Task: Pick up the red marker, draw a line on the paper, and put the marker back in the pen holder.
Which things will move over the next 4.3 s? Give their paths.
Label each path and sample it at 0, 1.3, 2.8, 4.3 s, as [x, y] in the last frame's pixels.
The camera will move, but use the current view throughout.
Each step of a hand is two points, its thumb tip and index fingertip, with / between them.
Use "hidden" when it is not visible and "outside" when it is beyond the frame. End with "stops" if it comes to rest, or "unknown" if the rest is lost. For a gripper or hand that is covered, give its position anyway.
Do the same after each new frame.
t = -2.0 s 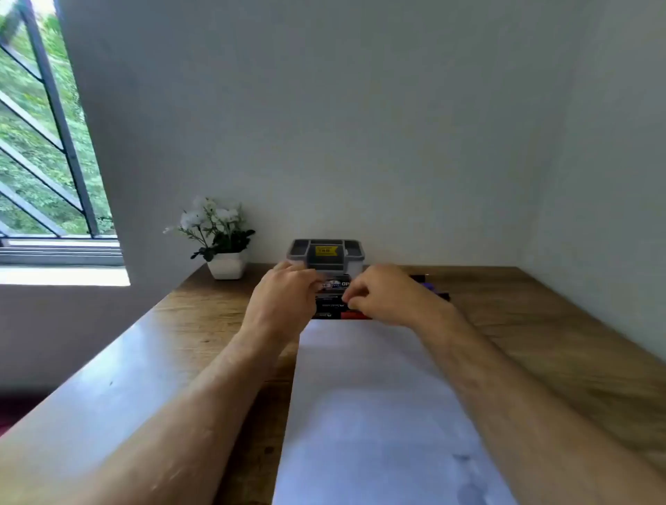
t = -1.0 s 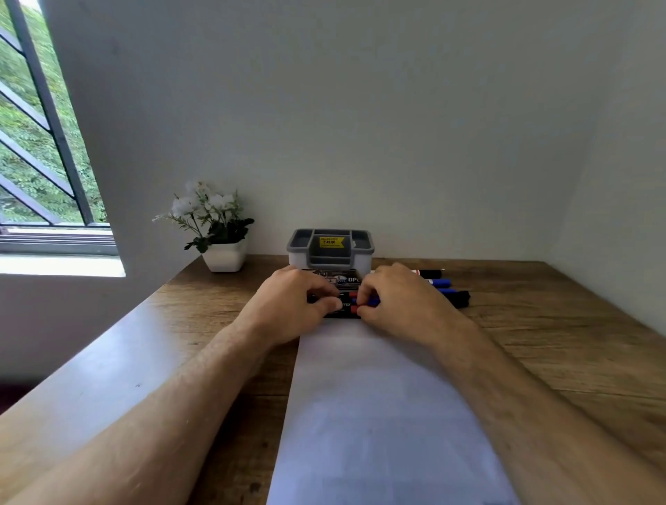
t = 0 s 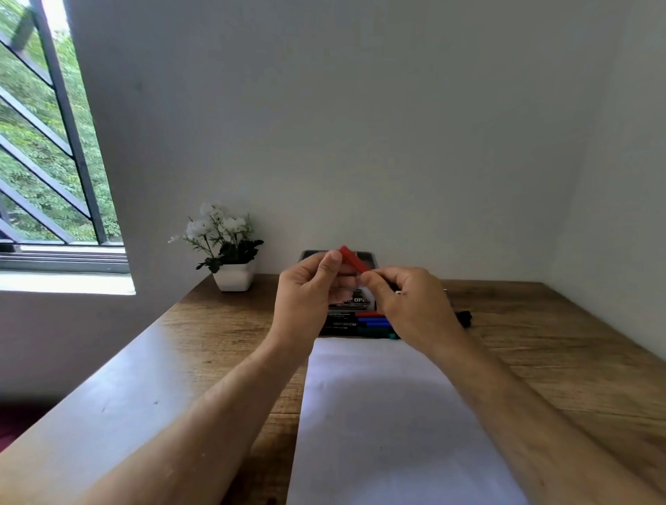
red marker: [381, 280] [371, 274] [347, 309] [350, 309]
left hand: [336, 254]/[353, 261] [300, 291]/[311, 300] [319, 356]/[319, 333] [318, 356]/[321, 332]
right hand: [365, 270]/[358, 279] [377, 278]/[360, 270] [326, 314]/[333, 324] [332, 314]/[341, 324]

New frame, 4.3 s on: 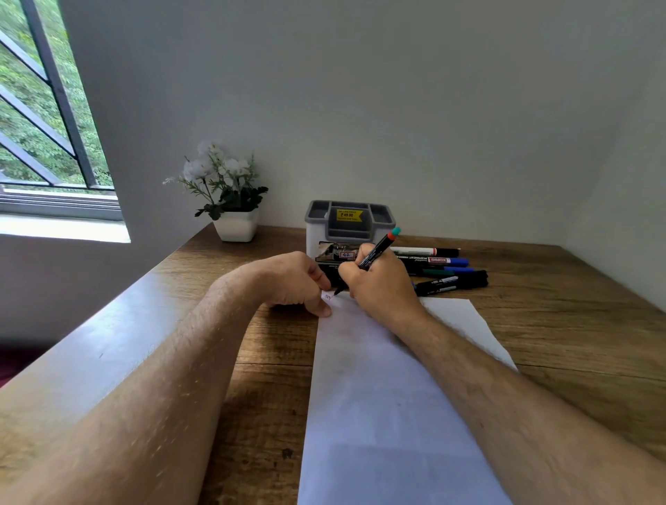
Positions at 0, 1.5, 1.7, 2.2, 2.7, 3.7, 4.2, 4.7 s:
red marker: [367, 261] [402, 236] [397, 230] [374, 235] [361, 242] [337, 238] [331, 170] [323, 185]
left hand: [329, 309]/[331, 286] [325, 216]/[329, 207] [322, 215]/[327, 209] [322, 213]/[327, 210] [323, 210]/[316, 202] [326, 217]/[308, 188] [329, 146]/[319, 105] [320, 163]/[323, 132]
right hand: [346, 267]/[355, 277] [381, 221]/[376, 227] [373, 222]/[370, 220] [379, 229]/[364, 223] [359, 244]/[368, 251] [358, 244]/[357, 253] [364, 252]/[361, 259] [360, 253]/[357, 254]

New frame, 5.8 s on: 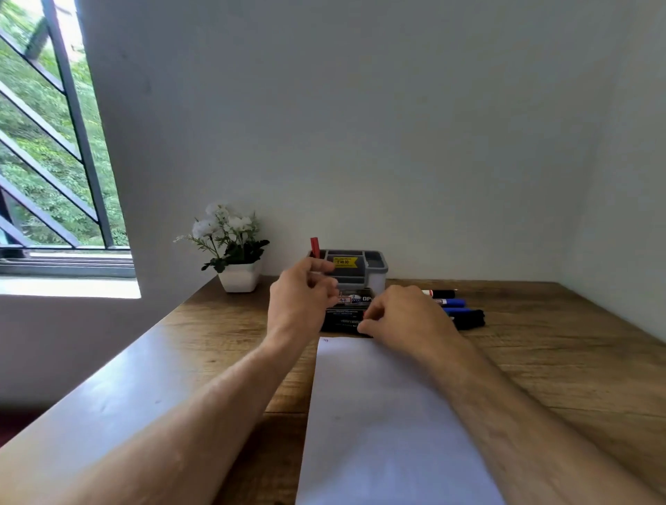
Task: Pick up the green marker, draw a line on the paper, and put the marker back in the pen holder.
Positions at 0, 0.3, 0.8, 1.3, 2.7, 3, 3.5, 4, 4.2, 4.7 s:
green marker: [346, 329] [353, 330] [358, 289] [394, 256] [381, 317] [363, 277] [381, 299] [366, 307] stops
left hand: [330, 280]/[331, 268] [326, 282]/[325, 272] [316, 266]/[314, 255] [346, 285]/[353, 281] [310, 283]/[331, 270] [320, 313]/[335, 312] [335, 351]/[342, 326] stops
right hand: [361, 322]/[363, 319] [367, 329]/[369, 322] [366, 305]/[362, 289] [372, 267]/[370, 263] [365, 290]/[358, 281] [360, 291]/[349, 278] [351, 310]/[346, 320] [341, 314]/[339, 331] stops

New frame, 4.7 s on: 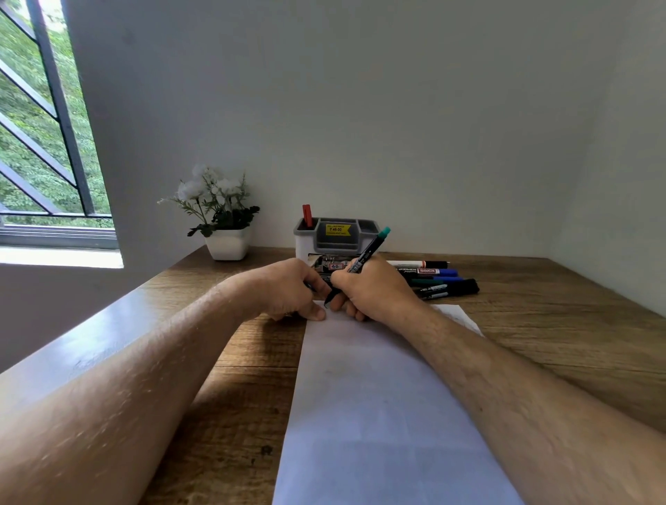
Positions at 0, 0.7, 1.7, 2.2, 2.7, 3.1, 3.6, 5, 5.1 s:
green marker: [358, 264] [362, 264] [378, 241] [369, 239] [344, 236] [339, 243] [332, 247] hidden hidden
left hand: [328, 313]/[336, 293] [325, 314]/[336, 296] [297, 229]/[300, 221] [292, 226]/[299, 225] [295, 217]/[298, 219] [294, 224]/[291, 223] [328, 238]/[295, 219] [301, 207]/[316, 160] [311, 219]/[334, 173]
right hand: [333, 275]/[332, 293] [337, 272]/[337, 291] [374, 229]/[358, 235] [362, 227]/[366, 239] [351, 235]/[340, 229] [337, 249]/[337, 247] [337, 249]/[337, 256] [353, 266]/[347, 267] [365, 265]/[361, 266]

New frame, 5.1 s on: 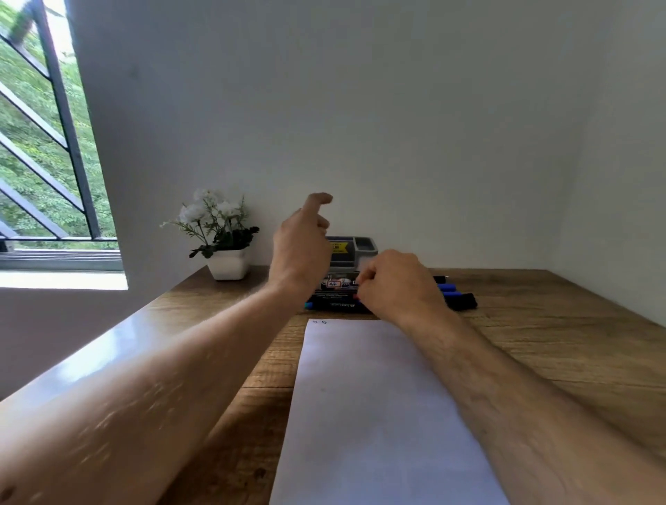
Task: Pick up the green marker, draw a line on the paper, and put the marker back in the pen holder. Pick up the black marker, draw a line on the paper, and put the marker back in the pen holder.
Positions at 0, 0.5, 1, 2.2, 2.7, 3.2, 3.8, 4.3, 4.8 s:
black marker: [443, 304] [443, 304] hidden [369, 280] [368, 284] [344, 251] [370, 267] [371, 282] [363, 285]
left hand: [307, 239]/[328, 193] [317, 275]/[334, 241] [325, 285]/[338, 256] [319, 254]/[318, 251] [322, 250]/[334, 231] [304, 230]/[318, 214] [321, 308]/[317, 309] [322, 334]/[332, 318] [335, 333]/[335, 314]
right hand: [360, 283]/[357, 283] [402, 298]/[403, 286] [399, 306]/[396, 294] [363, 269]/[366, 277] [348, 263]/[346, 283] [344, 246]/[357, 281] [348, 281]/[342, 280] [339, 298]/[338, 307] [338, 294]/[340, 310]

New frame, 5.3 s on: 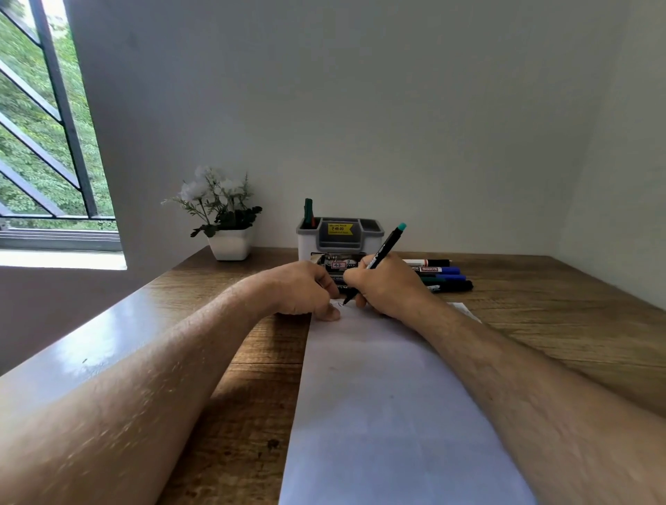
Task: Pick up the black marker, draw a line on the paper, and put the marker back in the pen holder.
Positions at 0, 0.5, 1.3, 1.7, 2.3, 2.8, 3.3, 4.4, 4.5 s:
black marker: [375, 262] [374, 262] [402, 237] [382, 240] [353, 238] [345, 240] [347, 242] [367, 165] [369, 182]
left hand: [339, 312]/[341, 294] [339, 312]/[341, 293] [325, 257]/[329, 227] [307, 243]/[320, 229] [302, 222]/[304, 227] [303, 219]/[304, 220] [308, 224]/[308, 221] [361, 158]/[362, 115] [363, 173]/[375, 133]
right hand: [345, 273]/[351, 287] [346, 275]/[351, 287] [366, 243]/[375, 246] [375, 231]/[378, 237] [359, 234]/[343, 228] [346, 241]/[346, 239] [353, 238]/[349, 252] [376, 236]/[373, 263] [374, 235]/[371, 262]

